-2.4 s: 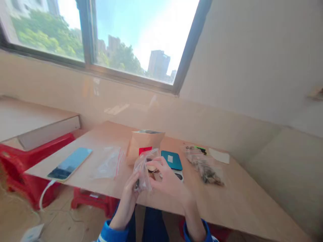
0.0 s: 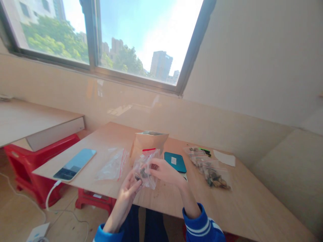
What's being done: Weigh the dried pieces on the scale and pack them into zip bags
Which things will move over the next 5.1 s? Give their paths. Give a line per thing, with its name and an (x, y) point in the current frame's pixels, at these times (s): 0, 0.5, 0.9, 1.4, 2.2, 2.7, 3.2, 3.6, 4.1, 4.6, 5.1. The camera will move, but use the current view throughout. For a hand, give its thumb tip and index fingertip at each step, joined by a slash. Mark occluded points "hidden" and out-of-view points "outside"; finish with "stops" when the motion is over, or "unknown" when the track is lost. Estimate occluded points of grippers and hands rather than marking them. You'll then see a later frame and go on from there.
clear zip bag: (145, 169) (150, 174) (148, 170) (129, 164) (131, 166) (134, 165) (105, 157) (113, 163) stops
clear zip bag: (217, 177) (217, 177) (217, 177) (217, 177) (217, 177) (217, 177) (217, 177) (215, 175) (216, 182) (167, 197) (180, 207)
handful of dried pieces: (143, 173) (147, 177) (150, 174) (155, 130) hidden hidden hidden hidden hidden hidden hidden
left hand: (142, 179)/(141, 167) (142, 178)/(142, 180) (138, 176)/(139, 173) (117, 171)/(117, 168) (120, 172)/(121, 169) (125, 178)/(125, 176) (98, 175)/(86, 161) (106, 163)/(104, 157) (173, 194)/(175, 192) (162, 187)/(160, 194) (166, 191)/(160, 201)
right hand: (147, 170)/(143, 172) (145, 177)/(145, 176) (149, 173)/(151, 173) (156, 130)/(156, 131) (157, 132)/(156, 128) (144, 151)/(148, 158) (189, 151)/(185, 150) (218, 171)/(214, 170) (216, 175)/(211, 177) (161, 192)/(160, 201) (165, 194)/(164, 204)

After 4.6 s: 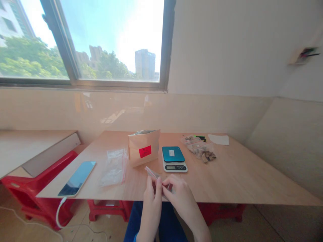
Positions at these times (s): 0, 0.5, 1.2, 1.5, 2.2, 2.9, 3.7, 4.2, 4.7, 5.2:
clear zip bag: (158, 184) (169, 189) (181, 186) (172, 186) (167, 182) (162, 180) (149, 174) (140, 170) (137, 170) (136, 170)
handful of dried pieces: hidden hidden hidden hidden hidden (168, 172) (167, 172) (160, 132) (147, 129) hidden
left hand: (160, 178)/(161, 185) (163, 181)/(161, 191) (158, 182)/(159, 196) unknown
right hand: (161, 183)/(162, 191) (164, 184)/(164, 193) (192, 171)/(191, 173) (187, 169)/(185, 172) (170, 180)/(166, 174) (164, 177)/(170, 172) (160, 171)/(163, 171) (156, 135)/(160, 134) (146, 131)/(141, 129) (142, 131)/(140, 128)

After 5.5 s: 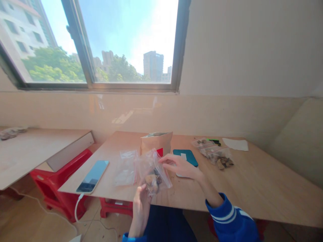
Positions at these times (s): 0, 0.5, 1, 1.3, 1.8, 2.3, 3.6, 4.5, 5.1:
handful of dried pieces: hidden hidden hidden (160, 179) (161, 171) (160, 149) (156, 131) hidden hidden
left hand: (145, 182)/(149, 180) (149, 184)/(152, 181) (148, 183)/(150, 177) (151, 182)/(150, 172) (151, 181)/(149, 172) (147, 182)/(144, 174) (145, 182)/(144, 174) (148, 189)/(145, 172) (151, 186)/(146, 171)
right hand: (162, 164)/(159, 163) (163, 190)/(154, 178) (164, 167)/(161, 167) (159, 177)/(156, 176) (160, 174)/(160, 171) (165, 148)/(161, 149) (156, 133)/(155, 131) (161, 136)/(158, 139) (166, 189)/(151, 171)

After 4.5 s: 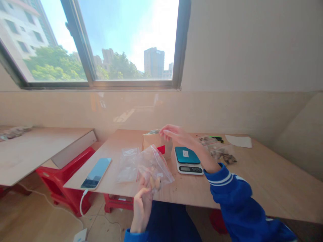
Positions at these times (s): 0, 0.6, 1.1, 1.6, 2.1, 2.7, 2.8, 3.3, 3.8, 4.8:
clear zip bag: (154, 169) (153, 172) (154, 171) (152, 169) (151, 168) (151, 168) (151, 166) (152, 168) (143, 167) (154, 164)
handful of dried pieces: hidden hidden (162, 176) (162, 160) (158, 128) hidden hidden hidden hidden hidden
handful of dried pieces: hidden hidden hidden hidden hidden (151, 176) (150, 176) (153, 175) (163, 129) hidden
left hand: (151, 186)/(147, 169) (154, 182)/(148, 168) (150, 179)/(148, 174) (150, 180)/(147, 173) (149, 180)/(146, 172) (146, 179)/(146, 170) (149, 179)/(146, 170) (153, 179)/(147, 173) (143, 177)/(141, 170) (143, 176)/(142, 169)
right hand: (163, 133)/(160, 136) (169, 186)/(153, 168) (159, 183)/(155, 178) (162, 160)/(162, 161) (157, 128)/(157, 126) (161, 162)/(157, 164) (159, 169)/(155, 170) (153, 174)/(153, 169) (162, 132)/(163, 132) (159, 144)/(159, 146)

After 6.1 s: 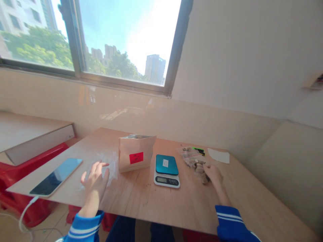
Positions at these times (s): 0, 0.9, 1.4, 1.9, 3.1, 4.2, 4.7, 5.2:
clear zip bag: hidden (163, 225) (170, 234) (181, 215) (152, 201) (142, 196) (137, 191) (133, 188)
handful of dried pieces: hidden hidden hidden hidden hidden (149, 192) (152, 182) (136, 138)
left hand: (107, 169)/(108, 166) (170, 201)/(164, 213) (171, 206)/(168, 215) (156, 193)/(155, 210) (152, 189)/(150, 184) unknown

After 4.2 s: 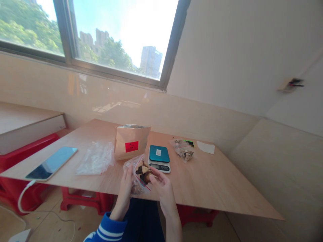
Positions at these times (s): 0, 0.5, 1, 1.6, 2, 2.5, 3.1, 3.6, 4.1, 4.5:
clear zip bag: (138, 175) (134, 172) (131, 170) (129, 170) (131, 171) (130, 170) (127, 166) (129, 166) (126, 165) (125, 164)
handful of dried pieces: (144, 173) (146, 164) (132, 127) (132, 127) (133, 126) hidden hidden hidden hidden hidden
handful of dried pieces: hidden hidden hidden hidden hidden hidden hidden (137, 161) (133, 125) hidden
right hand: (151, 175)/(150, 167) (149, 160)/(150, 153) (133, 125)/(132, 124) (139, 128)/(134, 128) (139, 128)/(133, 129) (141, 126)/(136, 126) (135, 174)/(127, 164) (136, 159)/(133, 156) (133, 124)/(132, 122) (134, 128)/(131, 123)

